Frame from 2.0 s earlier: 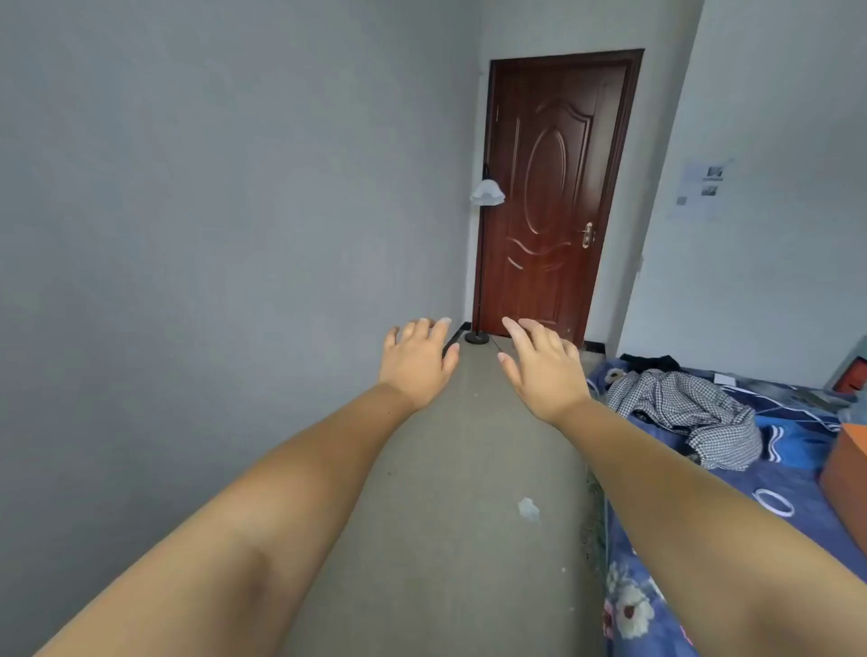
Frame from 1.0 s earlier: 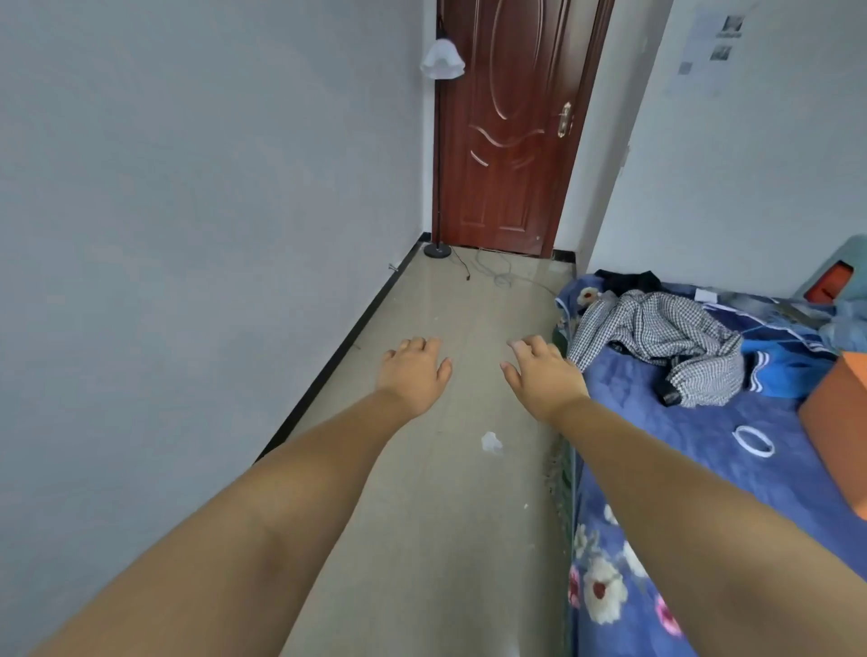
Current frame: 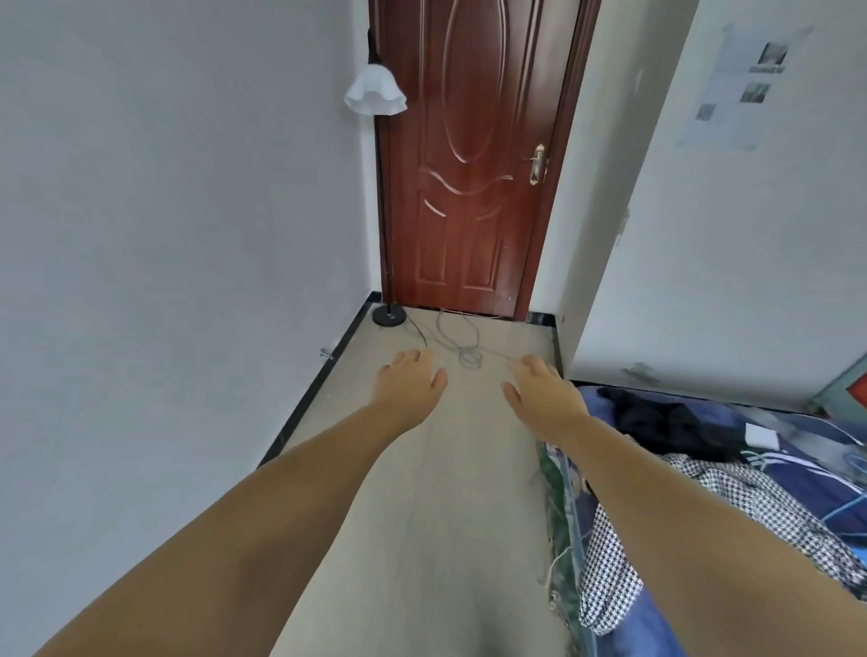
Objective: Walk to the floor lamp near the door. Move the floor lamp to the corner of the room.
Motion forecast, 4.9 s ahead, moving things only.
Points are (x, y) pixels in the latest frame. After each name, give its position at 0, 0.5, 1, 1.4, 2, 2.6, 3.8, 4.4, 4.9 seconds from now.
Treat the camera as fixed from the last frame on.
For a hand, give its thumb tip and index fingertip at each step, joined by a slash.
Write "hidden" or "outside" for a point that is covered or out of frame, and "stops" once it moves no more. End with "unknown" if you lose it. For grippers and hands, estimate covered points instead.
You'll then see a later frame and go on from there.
black floor lamp with white shade: (383, 210) (383, 210) (383, 210) (383, 210) (383, 210) (385, 216) (379, 216) (368, 171) (376, 201)
black power cord with switch and plug: (415, 325) (415, 325) (415, 325) (415, 325) (415, 325) (415, 325) (379, 294) (360, 264) (342, 317)
left hand: (437, 367)/(427, 359) (444, 257)/(436, 256) (426, 202)/(421, 202) (427, 197)/(422, 198) (406, 217)/(402, 220) (390, 232)/(387, 233) (388, 217)/(390, 221) (372, 180)/(378, 179) (370, 214)/(385, 211)
right hand: (506, 382)/(510, 366) (501, 267)/(503, 267) (462, 218)/(463, 220) (456, 206)/(456, 206) (423, 220)/(425, 223) (391, 263)/(395, 262) (384, 261)/(388, 258) (382, 228)/(389, 224) (386, 261)/(393, 258)

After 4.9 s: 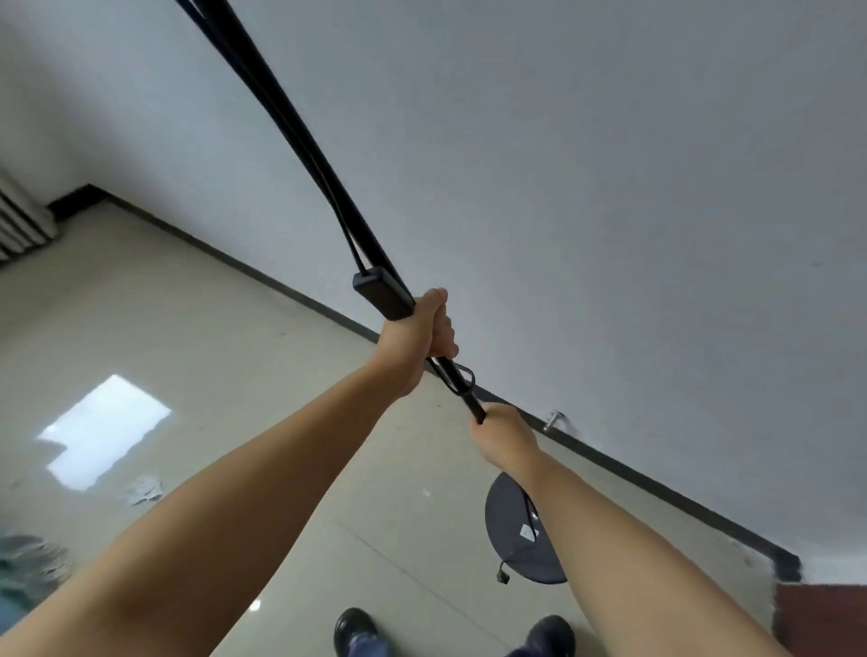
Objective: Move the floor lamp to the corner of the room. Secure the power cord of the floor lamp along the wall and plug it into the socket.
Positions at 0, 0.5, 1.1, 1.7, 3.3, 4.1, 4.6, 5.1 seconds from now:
black floor lamp with white shade: (386, 271) outside outside outside outside outside (8, 135) (8, 135)
black power cord with switch and plug: (463, 379) (267, 329) (95, 267) outside (83, 169) (92, 163) (135, 174) (143, 140)
left hand: (447, 304)/(418, 326) (74, 229)/(32, 247) outside outside outside outside (36, 124)/(36, 132) (51, 115)/(48, 123)
right hand: (475, 419)/(477, 434) (214, 338)/(213, 348) (11, 225)/(10, 220) outside (12, 145)/(14, 149) (28, 152)/(36, 156) (43, 145)/(45, 145) (57, 117)/(61, 123)

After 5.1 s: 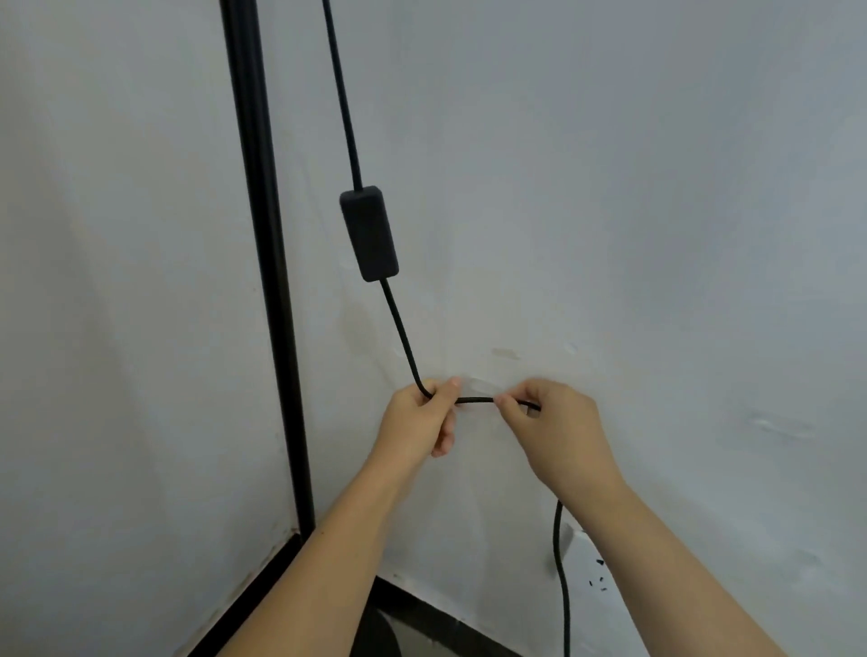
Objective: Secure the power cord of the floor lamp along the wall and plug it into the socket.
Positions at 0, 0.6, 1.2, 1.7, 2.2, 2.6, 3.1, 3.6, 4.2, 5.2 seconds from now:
black power cord with switch and plug: (477, 400) (496, 393) (573, 479) (693, 432) (706, 432) (718, 433) (723, 419) (756, 424) (737, 416) (737, 406)
left hand: (457, 377)/(452, 411) (468, 367)/(474, 402) (543, 425)/(559, 451) (572, 408)/(598, 437) (584, 402)/(606, 429) (605, 400)/(627, 432) (634, 407)/(660, 432) (667, 419)/(698, 442) (800, 538)/(770, 567) (709, 557)/(706, 591)
right hand: (500, 389)/(500, 411) (522, 391)/(528, 423) (605, 510)/(602, 554) (815, 436)/(825, 474) (812, 435)/(851, 475) (809, 411)/(838, 448) (825, 407)/(856, 452) (798, 561)/(761, 588) (797, 573)/(791, 626) (747, 628)/outside

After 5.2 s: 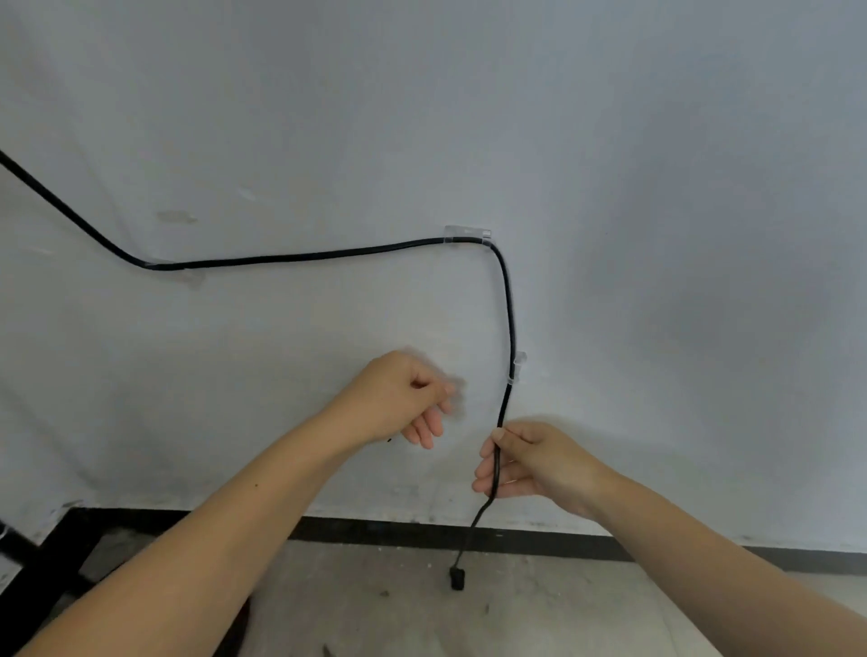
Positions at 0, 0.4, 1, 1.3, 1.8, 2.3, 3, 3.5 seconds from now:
black power cord with switch and plug: (471, 240) (484, 235) (513, 221) (519, 218) (524, 213) (523, 210) (511, 207) (482, 230)
left hand: (452, 382)/(450, 411) (449, 547)/(443, 581) (415, 494)/(404, 529) (400, 493)/(382, 528) (394, 495)/(385, 513) (382, 496)/(364, 522) (382, 479)/(384, 492) (354, 497)/(356, 491)
right hand: (492, 428)/(480, 455) (482, 428)/(467, 450) (449, 477)/(448, 487) (461, 475)/(464, 497) (483, 480)/(475, 492) (512, 478)/(504, 486) (466, 502)/(463, 514) (504, 489)/(504, 500)

